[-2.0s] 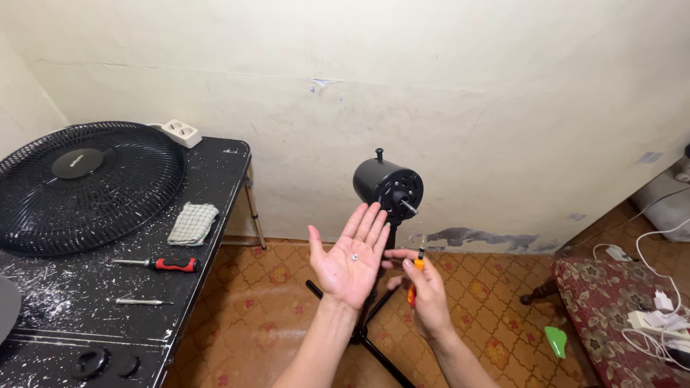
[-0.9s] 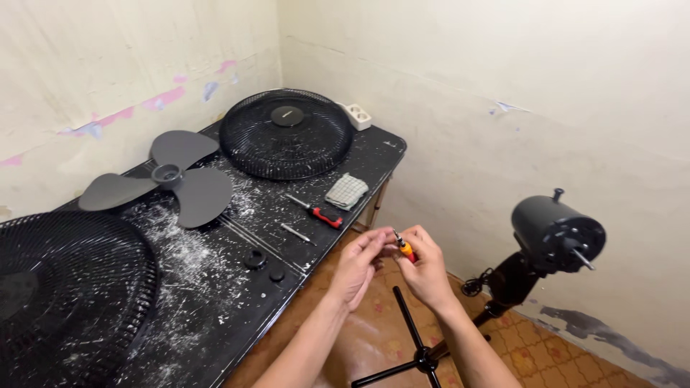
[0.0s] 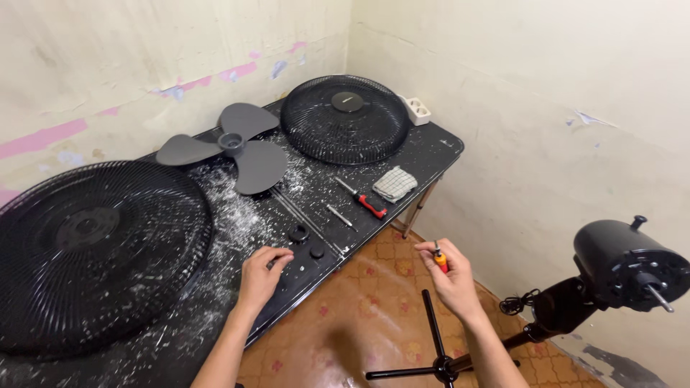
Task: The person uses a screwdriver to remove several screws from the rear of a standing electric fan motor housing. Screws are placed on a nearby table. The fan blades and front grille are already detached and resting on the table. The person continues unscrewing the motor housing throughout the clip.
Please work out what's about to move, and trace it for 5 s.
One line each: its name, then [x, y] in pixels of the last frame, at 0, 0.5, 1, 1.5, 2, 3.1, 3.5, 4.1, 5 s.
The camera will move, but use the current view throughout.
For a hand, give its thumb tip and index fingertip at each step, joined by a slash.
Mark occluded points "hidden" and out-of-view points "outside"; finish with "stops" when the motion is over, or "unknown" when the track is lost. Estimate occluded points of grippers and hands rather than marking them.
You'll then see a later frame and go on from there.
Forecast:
orange and red screwdriver: [440, 260] [453, 265] [472, 271] [486, 275] [518, 286] [654, 333] [649, 327] [656, 330] [682, 325]
left hand: [289, 258]/[288, 254] [296, 258]/[296, 253] [297, 262]/[300, 258] [295, 263]/[297, 260] [289, 259]/[293, 250] [634, 305]/[683, 251] [644, 299]/[665, 260] stops
right hand: [424, 253]/[419, 249] [436, 258]/[431, 254] [455, 264]/[449, 261] [467, 266]/[462, 263] [500, 276]/[492, 271] [666, 342]/[644, 335] [660, 334]/[641, 334] [661, 329]/[640, 328] [682, 338]/outside

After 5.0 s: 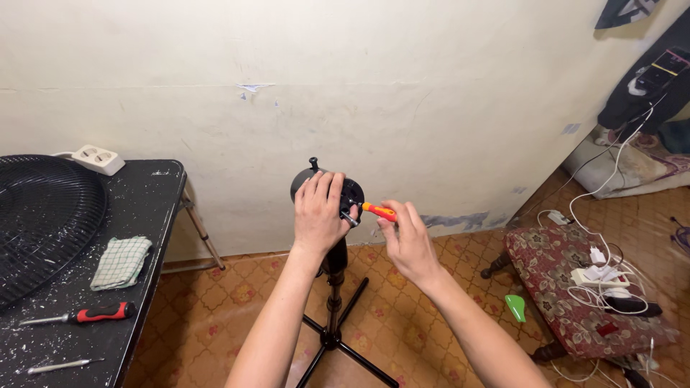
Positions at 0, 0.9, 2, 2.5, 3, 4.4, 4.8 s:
left hand: [352, 205]/[339, 172] [353, 204]/[339, 168] [371, 214]/[382, 215] [369, 215]/[378, 207] [375, 218]/[377, 204] [371, 212]/[372, 201] [367, 208]/[373, 206]
right hand: [381, 220]/[384, 202] [387, 222]/[384, 210] [388, 231]/[388, 214] [391, 224]/[394, 212] [392, 225]/[394, 213] [394, 223]/[398, 213] [388, 228]/[386, 217]

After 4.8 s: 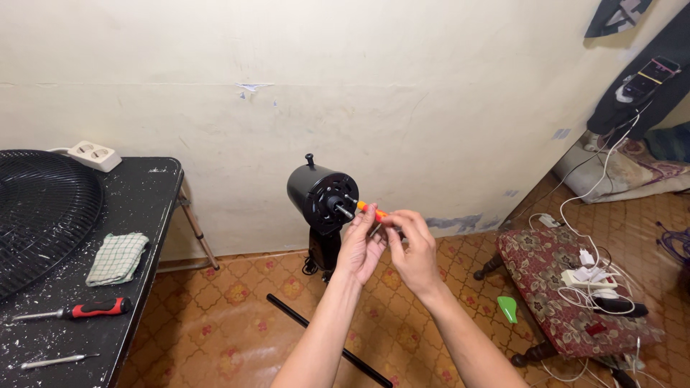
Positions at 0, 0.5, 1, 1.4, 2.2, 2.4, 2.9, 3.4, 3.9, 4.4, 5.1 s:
left hand: [367, 208]/[373, 207] [370, 218]/[372, 205] [366, 213]/[373, 213] [366, 213]/[373, 209] [363, 213]/[371, 210] [366, 215]/[372, 208] [363, 212]/[366, 214] [368, 218]/[372, 205] [367, 218]/[372, 209] [352, 214]/[358, 202] [345, 205]/[352, 199]

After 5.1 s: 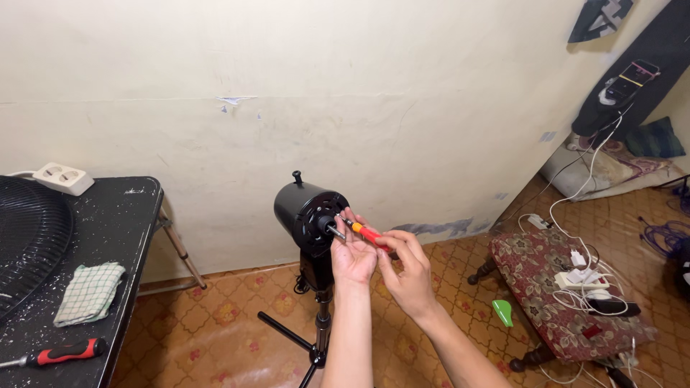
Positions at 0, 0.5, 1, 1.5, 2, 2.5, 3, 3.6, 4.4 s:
orange and red screwdriver: [365, 232] [365, 232] [366, 239] [376, 251] [420, 250] [413, 235] [381, 266] [396, 286] [403, 280]
small silver screw: hidden hidden hidden hidden hidden hidden [360, 262] [341, 253] [338, 256]
left hand: [336, 218]/[343, 212] [336, 219]/[343, 213] [337, 221]/[343, 216] [348, 224]/[357, 222] [372, 230]/[380, 230] [388, 241]/[399, 245] [324, 228]/[377, 206] [284, 227]/[344, 193] [283, 232]/[342, 197]
right hand: [380, 252]/[379, 239] [380, 252]/[379, 238] [379, 261]/[379, 244] [383, 269]/[387, 254] [411, 253]/[400, 241] [399, 240]/[394, 241] [377, 269]/[366, 254] [396, 268]/[365, 254] [395, 272]/[376, 261]

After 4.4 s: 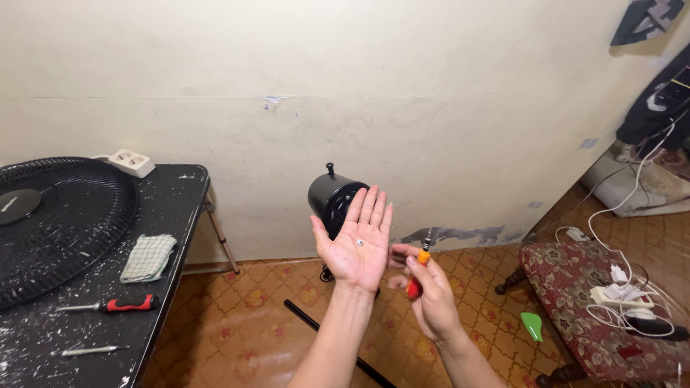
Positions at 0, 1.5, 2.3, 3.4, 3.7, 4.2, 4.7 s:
orange and red screwdriver: [419, 269] [274, 273] [102, 386] outside [112, 368] [158, 337] [160, 339]
small silver screw: [359, 242] [246, 283] hidden hidden outside outside outside
left hand: [310, 216]/[366, 188] [183, 276]/[232, 229] outside outside outside outside outside
right hand: [413, 261]/[395, 250] [258, 284]/[254, 277] outside outside [106, 379]/[110, 371] [144, 348]/[155, 348] [144, 349]/[154, 347]

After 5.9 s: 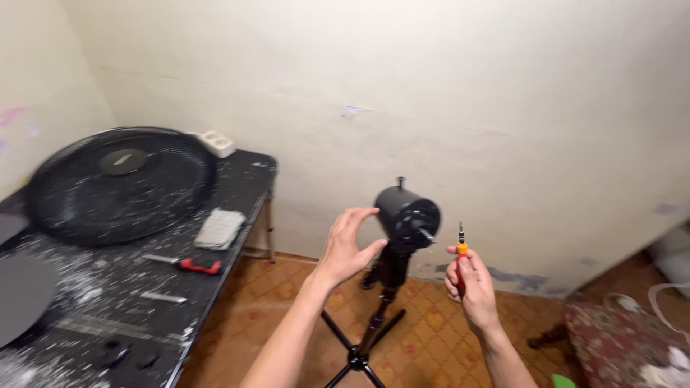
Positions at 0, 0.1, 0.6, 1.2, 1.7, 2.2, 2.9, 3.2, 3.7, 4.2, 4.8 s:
orange and red screwdriver: [461, 259] [478, 262] [490, 265] [473, 276] [464, 270] [452, 249] [446, 247] [441, 239] [437, 236] [434, 235] [436, 229]
left hand: [379, 243]/[369, 214] [396, 252]/[374, 216] [405, 261]/[391, 240] [404, 261]/[390, 239] [402, 262]/[389, 237] [401, 259]/[389, 241] [388, 208]/[389, 185] [420, 228]/[426, 196] [420, 227]/[421, 199] [419, 226]/[423, 198] [419, 225]/[424, 208]
right hand: [464, 258]/[449, 250] [481, 261]/[466, 255] [493, 274]/[479, 260] [477, 287]/[470, 276] [470, 285]/[464, 272] [464, 257]/[453, 250] [461, 249]/[444, 248] [451, 239]/[438, 240] [443, 238]/[436, 234] [436, 233]/[432, 233] [442, 232]/[448, 220]

